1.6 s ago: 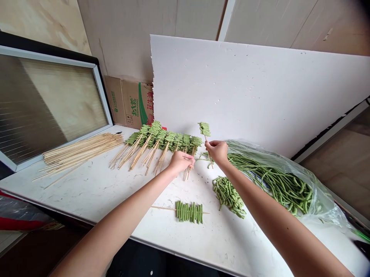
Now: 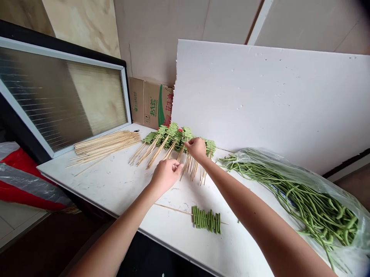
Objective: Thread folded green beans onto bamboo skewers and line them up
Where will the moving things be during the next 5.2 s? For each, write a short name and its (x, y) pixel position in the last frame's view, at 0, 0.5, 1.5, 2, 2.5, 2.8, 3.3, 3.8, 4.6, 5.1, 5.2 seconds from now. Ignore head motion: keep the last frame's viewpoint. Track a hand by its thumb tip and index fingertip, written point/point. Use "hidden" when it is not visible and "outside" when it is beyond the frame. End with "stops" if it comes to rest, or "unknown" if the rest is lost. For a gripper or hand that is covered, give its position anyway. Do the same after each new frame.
left hand: (183, 165)/(181, 171) (171, 161)/(169, 167) (172, 162)/(170, 167) (170, 161)/(168, 167) (185, 155)/(182, 156) (178, 152)/(180, 154) (181, 152)/(180, 154) (181, 152)/(179, 155) (163, 144)/(161, 146) (164, 143)/(165, 145) (165, 142)/(165, 144)
right hand: (188, 143)/(190, 149) (189, 144)/(190, 149) (187, 149)/(187, 153) (198, 150)/(199, 154) (197, 151)/(197, 155) (196, 152)/(196, 155) (196, 152)/(196, 155) (194, 153)/(193, 156) (202, 146)/(204, 154) (206, 151)/(208, 159) (206, 152)/(209, 160)

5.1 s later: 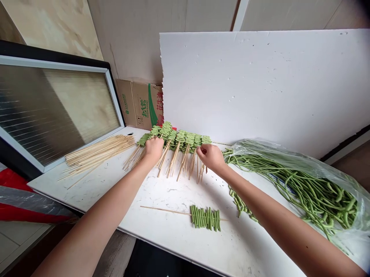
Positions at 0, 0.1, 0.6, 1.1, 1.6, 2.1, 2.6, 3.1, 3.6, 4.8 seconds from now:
bamboo skewer of green beans: (165, 131) (165, 131) (165, 127) (196, 141) (198, 142) stops
left hand: (157, 144)/(159, 146) (158, 144)/(159, 145) (161, 136)/(161, 139) (193, 146)/(192, 150) (199, 151)/(198, 151) (197, 152)/(198, 155) (201, 153)/(196, 153) (196, 156)/(195, 154) (201, 162)/(197, 156) unknown
right hand: (200, 148)/(203, 157) (201, 149)/(204, 157) (205, 149)/(210, 158) (215, 153)/(216, 162) (208, 156)/(216, 165) (208, 156)/(212, 162) (205, 151)/(210, 162) (209, 149)/(211, 162) (210, 150)/(212, 163) (206, 151)/(211, 161)

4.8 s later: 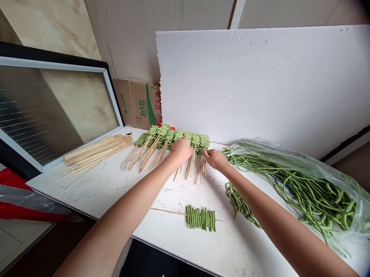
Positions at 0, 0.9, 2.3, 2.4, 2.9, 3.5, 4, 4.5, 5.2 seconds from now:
bamboo skewer of green beans: hidden (162, 131) (169, 136) (169, 136) (173, 128) (196, 136) (199, 143) stops
right hand: (204, 151)/(209, 160) (213, 151)/(218, 162) (212, 155)/(216, 165) (212, 155)/(216, 165) (212, 152)/(215, 162) (210, 136)/(206, 141) (209, 138)/(213, 143) (210, 143)/(215, 145) (208, 144)/(214, 140)

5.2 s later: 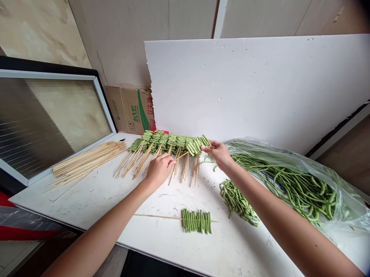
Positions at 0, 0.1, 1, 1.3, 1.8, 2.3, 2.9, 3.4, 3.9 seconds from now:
bamboo skewer of green beans: (193, 148) (193, 148) (192, 153) (191, 153) (191, 154) (191, 152) (188, 141) (193, 140) (191, 143)
left hand: (174, 161)/(174, 164) (174, 161)/(173, 164) (171, 162)/(171, 165) (170, 163)/(169, 165) (169, 161)/(168, 164) (169, 160)/(169, 162) (173, 157)/(174, 160) (194, 150)/(192, 152) (193, 154)/(192, 156)
right hand: (200, 146)/(206, 142) (199, 147)/(205, 142) (195, 150)/(202, 147) (195, 152)/(202, 150) (198, 156)/(204, 154) (198, 152)/(204, 152) (207, 143)/(203, 147) (210, 153)/(207, 153) (213, 156)/(211, 158)

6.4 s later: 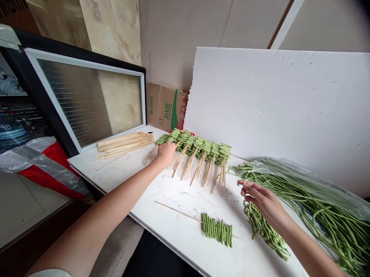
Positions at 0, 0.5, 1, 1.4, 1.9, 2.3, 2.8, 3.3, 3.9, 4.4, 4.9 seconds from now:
left hand: (174, 152)/(172, 152) (172, 148)/(172, 150) (182, 150)/(180, 153) (186, 151)/(183, 152) (188, 155)/(185, 152) unknown
right hand: (246, 184)/(240, 187) (242, 184)/(237, 189) (246, 187)/(240, 189) (247, 188)/(240, 190) (246, 189)/(241, 194) (249, 191)/(244, 196) (250, 192)/(243, 194) (252, 193)/(243, 193) (256, 195)/(246, 196) (254, 197)/(243, 197) (251, 198)/(241, 198)

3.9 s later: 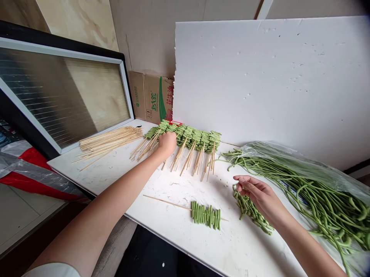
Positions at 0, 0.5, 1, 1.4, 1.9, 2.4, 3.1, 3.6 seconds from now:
left hand: (174, 139)/(172, 141) (174, 139)/(171, 141) (172, 141)/(170, 142) (173, 141)/(171, 141) (174, 140)/(172, 142) (174, 142)/(170, 141) (174, 143)/(172, 141) (174, 149)/(169, 145)

